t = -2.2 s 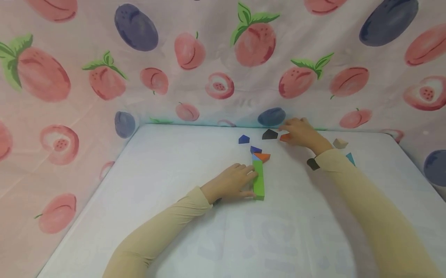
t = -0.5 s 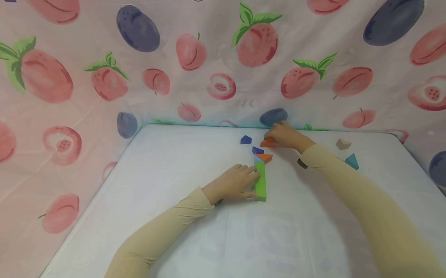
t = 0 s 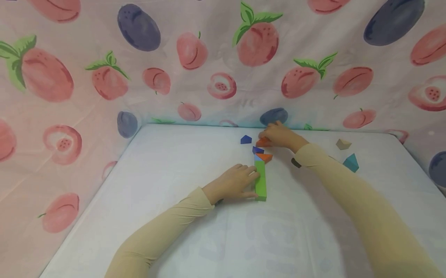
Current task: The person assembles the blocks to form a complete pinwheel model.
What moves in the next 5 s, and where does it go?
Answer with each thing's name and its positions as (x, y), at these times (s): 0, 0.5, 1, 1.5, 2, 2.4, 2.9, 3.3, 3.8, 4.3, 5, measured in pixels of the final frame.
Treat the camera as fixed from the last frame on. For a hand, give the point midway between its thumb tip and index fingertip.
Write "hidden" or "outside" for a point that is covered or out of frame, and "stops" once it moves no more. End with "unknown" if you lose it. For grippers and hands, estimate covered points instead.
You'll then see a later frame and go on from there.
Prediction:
orange wooden block: (263, 143) (260, 143) (257, 143) (254, 144) (253, 144) (252, 144) (254, 144) (252, 143) (252, 143) (252, 144) (254, 146)
right hand: (263, 142) (260, 143) (259, 141) (257, 145) (259, 149) (262, 152) (262, 145) (259, 144) stops

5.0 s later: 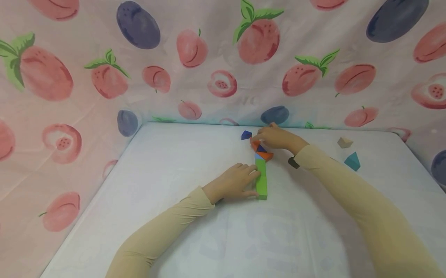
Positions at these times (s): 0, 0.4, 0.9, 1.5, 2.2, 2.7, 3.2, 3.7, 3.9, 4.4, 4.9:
right hand: (258, 143) (263, 149) (265, 148) (264, 149) (267, 147) (266, 145) (265, 148) (263, 146) (259, 144) (260, 147) (261, 149)

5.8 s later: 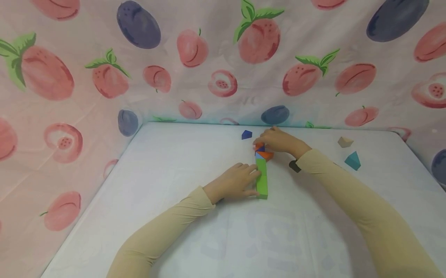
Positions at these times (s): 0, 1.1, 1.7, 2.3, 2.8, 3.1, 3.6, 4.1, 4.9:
right hand: (261, 147) (261, 138) (268, 134) (272, 133) (269, 132) (265, 130) (251, 134) (248, 140) (248, 143)

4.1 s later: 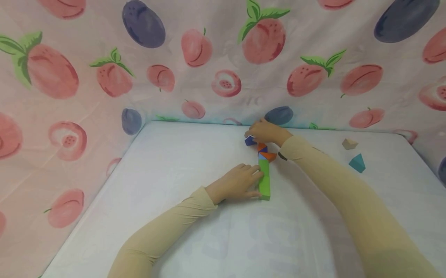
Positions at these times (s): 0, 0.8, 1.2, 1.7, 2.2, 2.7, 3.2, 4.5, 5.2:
black wooden block: (273, 131) (273, 131) (273, 131) (273, 131) (273, 131) hidden hidden (262, 134) (240, 140)
right hand: (251, 140) (251, 143) (247, 145) (249, 144) (251, 147) (253, 148) (253, 148) (264, 132) (242, 139)

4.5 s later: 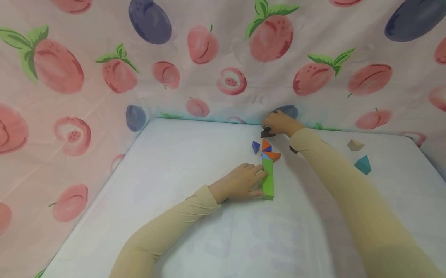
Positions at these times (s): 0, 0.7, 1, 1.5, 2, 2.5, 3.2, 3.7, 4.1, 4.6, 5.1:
black wooden block: (267, 133) (244, 139) (241, 142) (242, 144) (243, 145) (247, 148) stops
right hand: (268, 132) (246, 138) (244, 142) (246, 144) (247, 145) (250, 148) (255, 147) (253, 147) (253, 146) (252, 147) (247, 151)

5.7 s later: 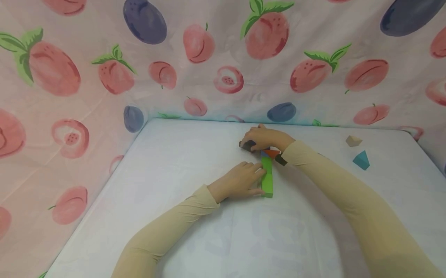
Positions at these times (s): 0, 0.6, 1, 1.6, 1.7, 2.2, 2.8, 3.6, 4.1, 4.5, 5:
right hand: (247, 149) (252, 149) (253, 143) (258, 140) (258, 140) (251, 141) (251, 147) (253, 149) (255, 144) (253, 147) (254, 147)

